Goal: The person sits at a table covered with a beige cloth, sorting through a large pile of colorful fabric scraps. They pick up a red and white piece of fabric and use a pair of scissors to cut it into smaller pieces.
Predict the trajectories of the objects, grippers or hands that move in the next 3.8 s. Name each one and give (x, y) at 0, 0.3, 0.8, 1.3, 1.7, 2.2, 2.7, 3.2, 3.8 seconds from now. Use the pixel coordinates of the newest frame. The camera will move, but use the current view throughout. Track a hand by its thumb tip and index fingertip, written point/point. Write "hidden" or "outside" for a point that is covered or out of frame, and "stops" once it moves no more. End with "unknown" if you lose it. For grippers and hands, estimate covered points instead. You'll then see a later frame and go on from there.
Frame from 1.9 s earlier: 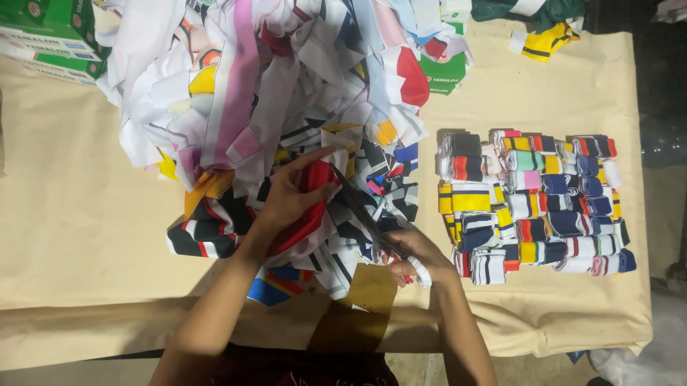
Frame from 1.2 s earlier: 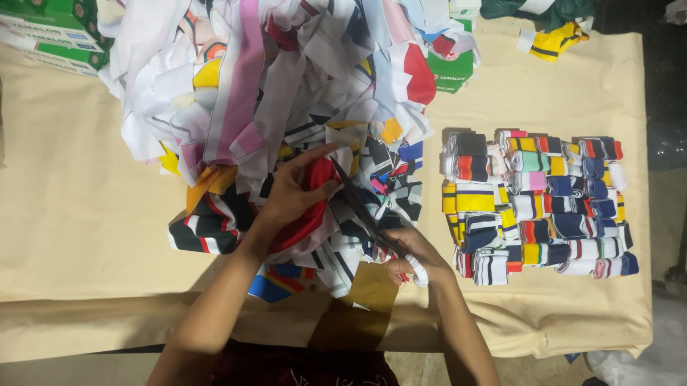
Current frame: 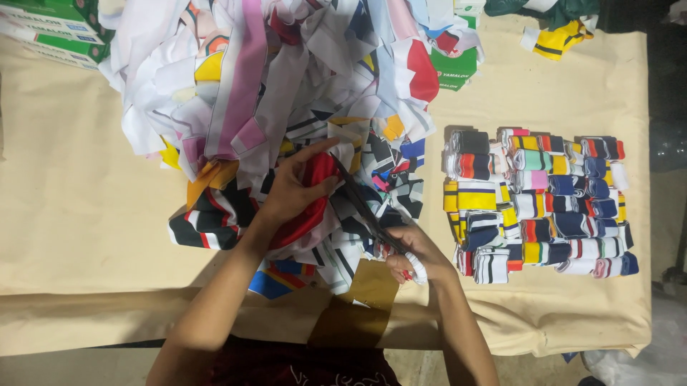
left hand: (336, 184)/(336, 141) (325, 166)/(333, 147) (340, 182)/(338, 144) stops

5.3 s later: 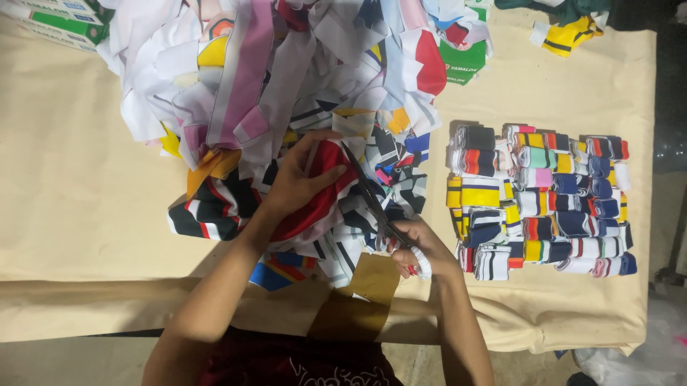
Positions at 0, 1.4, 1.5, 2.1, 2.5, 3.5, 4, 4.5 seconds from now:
left hand: (341, 172)/(339, 135) (346, 189)/(349, 139) (346, 190)/(349, 139) (346, 189)/(347, 136) (347, 188)/(345, 134) (341, 172)/(341, 133) (344, 186)/(347, 140) (348, 182)/(347, 133)

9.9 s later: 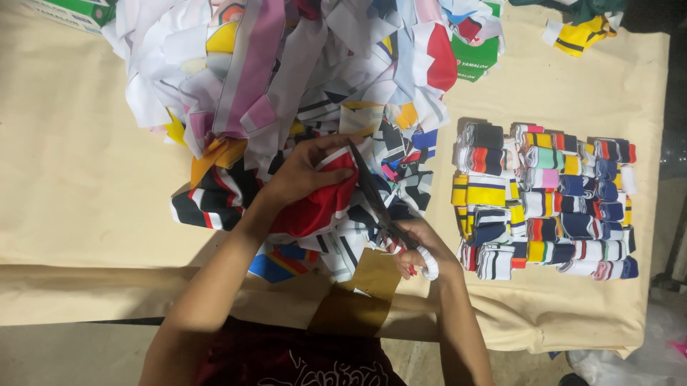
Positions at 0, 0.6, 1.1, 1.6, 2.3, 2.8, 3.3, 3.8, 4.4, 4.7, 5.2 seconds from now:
left hand: (353, 176)/(359, 140) (348, 167)/(355, 129) (354, 161)/(356, 160) (355, 161)/(356, 159) (356, 159)/(354, 159) (356, 159)/(353, 157) (357, 164)/(356, 157) (358, 169)/(357, 162) (359, 171)/(359, 163) stops

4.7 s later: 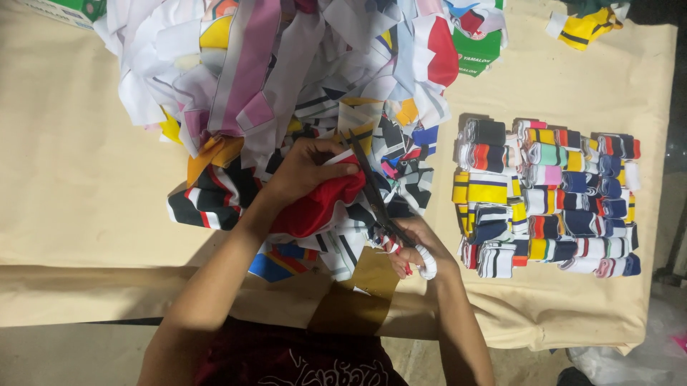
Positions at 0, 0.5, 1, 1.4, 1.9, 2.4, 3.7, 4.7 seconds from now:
large black scissors: (382, 213) (382, 211) (381, 210) (384, 207) (405, 179) (395, 182) (452, 170) (447, 173)
red and white fabric piece: (323, 196) (323, 197) (323, 198) (324, 199) (328, 188) (331, 186) (346, 209) (392, 172)
left hand: (358, 172)/(357, 163) (359, 175)/(359, 166) (361, 178)/(358, 172) (363, 176)/(363, 171) (344, 140)/(358, 165) (333, 131)/(352, 157) (367, 193)/(376, 198) (382, 202)/(386, 202)
right hand: (399, 258)/(388, 252) (400, 256)/(387, 251) (399, 255)/(386, 250) (400, 253)/(391, 248) (386, 212)/(396, 218) (381, 210)/(396, 217) (415, 191)/(420, 196) (401, 202)/(413, 203)

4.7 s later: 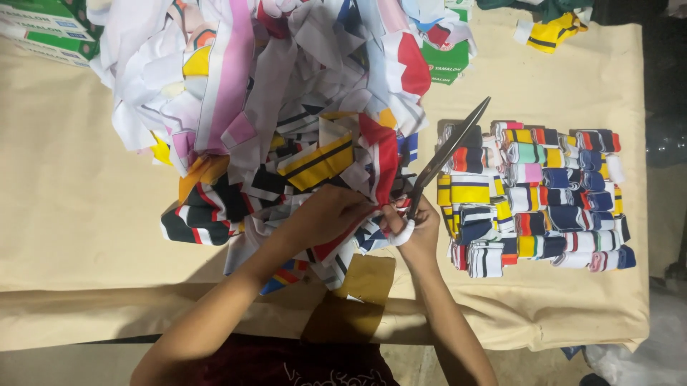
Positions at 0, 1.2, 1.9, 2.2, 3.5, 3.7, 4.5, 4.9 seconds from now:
large black scissors: (425, 177) (420, 175) (418, 173) (419, 172) (417, 177) (408, 181) (412, 176) (407, 174)
red and white fabric piece: (374, 180) (352, 177) (352, 170) (345, 170) (339, 169) (342, 170) (334, 178) (335, 181)
left hand: (365, 209)/(371, 210) (357, 193)/(354, 181) (336, 169)/(339, 205) (354, 194)/(335, 148) (372, 203)/(380, 198) (367, 232)/(379, 219) (360, 212)/(361, 189) (352, 202)/(368, 181)
right hand: (383, 208)/(395, 208) (385, 209)/(392, 206) (384, 211)/(392, 208) (377, 211)/(390, 208) (386, 228)/(396, 223) (381, 231)/(392, 226) (383, 211)/(388, 212) (380, 213)/(388, 213)

